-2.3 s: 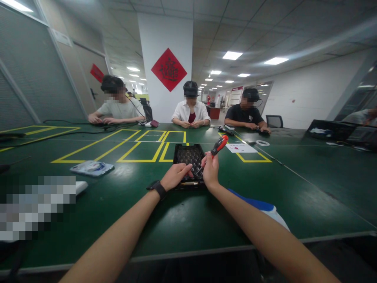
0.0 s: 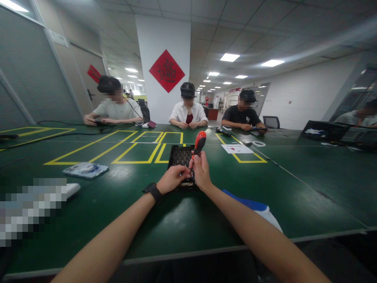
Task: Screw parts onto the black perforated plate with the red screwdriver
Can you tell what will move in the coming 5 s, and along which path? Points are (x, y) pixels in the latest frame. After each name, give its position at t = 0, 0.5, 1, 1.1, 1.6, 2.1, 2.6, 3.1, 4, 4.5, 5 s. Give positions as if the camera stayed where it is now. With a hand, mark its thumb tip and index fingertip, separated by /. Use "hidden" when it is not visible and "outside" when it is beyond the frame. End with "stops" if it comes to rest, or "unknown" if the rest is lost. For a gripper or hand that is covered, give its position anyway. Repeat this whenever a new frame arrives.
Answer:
red and black screwdriver: (198, 149) (200, 148) (202, 150) (201, 148) (201, 147) (203, 148) (205, 147) (203, 143) (201, 147) (200, 146) (201, 149)

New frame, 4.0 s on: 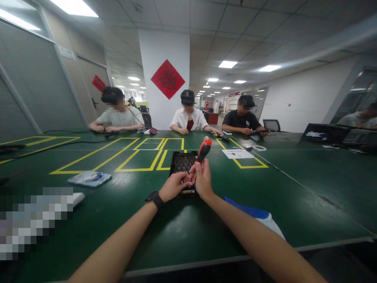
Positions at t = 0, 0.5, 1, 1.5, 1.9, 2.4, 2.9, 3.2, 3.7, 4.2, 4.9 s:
red and black screwdriver: (201, 155) (200, 154) (202, 157) (202, 158) (202, 155) (199, 154) (199, 155) (199, 156) (197, 156) (202, 155) (197, 167)
left hand: (192, 184)/(190, 183) (193, 184)/(190, 183) (192, 182)/(191, 179) (190, 181)/(190, 183) (192, 184)/(189, 183) (193, 183)/(191, 183) (193, 183)/(191, 183) (192, 184)/(189, 185) (192, 185)/(190, 185) (189, 177)/(191, 177) (172, 173)/(172, 171)
right hand: (199, 164)/(197, 160) (198, 164)/(197, 160) (199, 165)/(197, 161) (199, 165)/(196, 159) (198, 164)/(197, 160) (198, 163)/(197, 158) (197, 163)/(195, 158) (195, 165)/(195, 158) (195, 164)/(196, 158) (198, 161)/(197, 158) (191, 169)/(191, 168)

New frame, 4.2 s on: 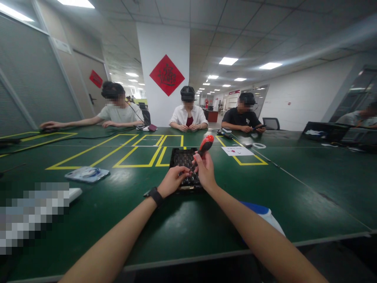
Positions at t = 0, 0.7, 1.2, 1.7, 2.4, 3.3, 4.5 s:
red and black screwdriver: (203, 150) (197, 162) (197, 160) (199, 160) (200, 160) (203, 160) (204, 157)
left hand: (189, 173)/(191, 173) (172, 169)/(172, 167) (176, 168)/(175, 165) (177, 169)/(174, 168) (176, 171)/(174, 167) (174, 170)/(178, 164) (175, 170)/(180, 166)
right hand: (199, 156)/(198, 153) (191, 164)/(191, 163) (198, 158)/(195, 160) (201, 157)/(198, 159) (203, 157)/(200, 159) (205, 157)/(203, 160) (199, 158)/(197, 156)

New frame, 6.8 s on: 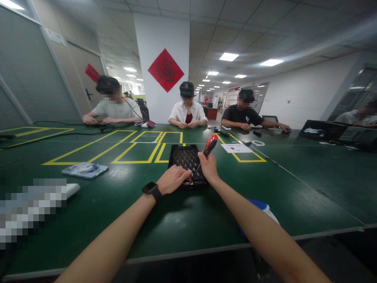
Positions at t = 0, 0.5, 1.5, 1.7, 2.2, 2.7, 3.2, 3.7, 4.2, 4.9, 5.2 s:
red and black screwdriver: (208, 149) (210, 150) (205, 144) (198, 144) (204, 148) (196, 146) (196, 146) (199, 147) stops
left hand: (191, 171)/(192, 182) (192, 174)/(193, 179) (199, 171)/(198, 175) (194, 171)/(194, 173) (194, 174)/(195, 172) (196, 176)/(196, 177) (195, 175)/(194, 176) (197, 177)/(192, 177) (197, 177)/(193, 176) (197, 177)/(192, 176) (195, 174)/(194, 177)
right hand: (201, 153)/(202, 161) (204, 152)/(205, 160) (201, 150)/(199, 154) (196, 153)/(194, 151) (200, 154)/(196, 150) (196, 156)/(191, 153) (197, 156)/(194, 154) stops

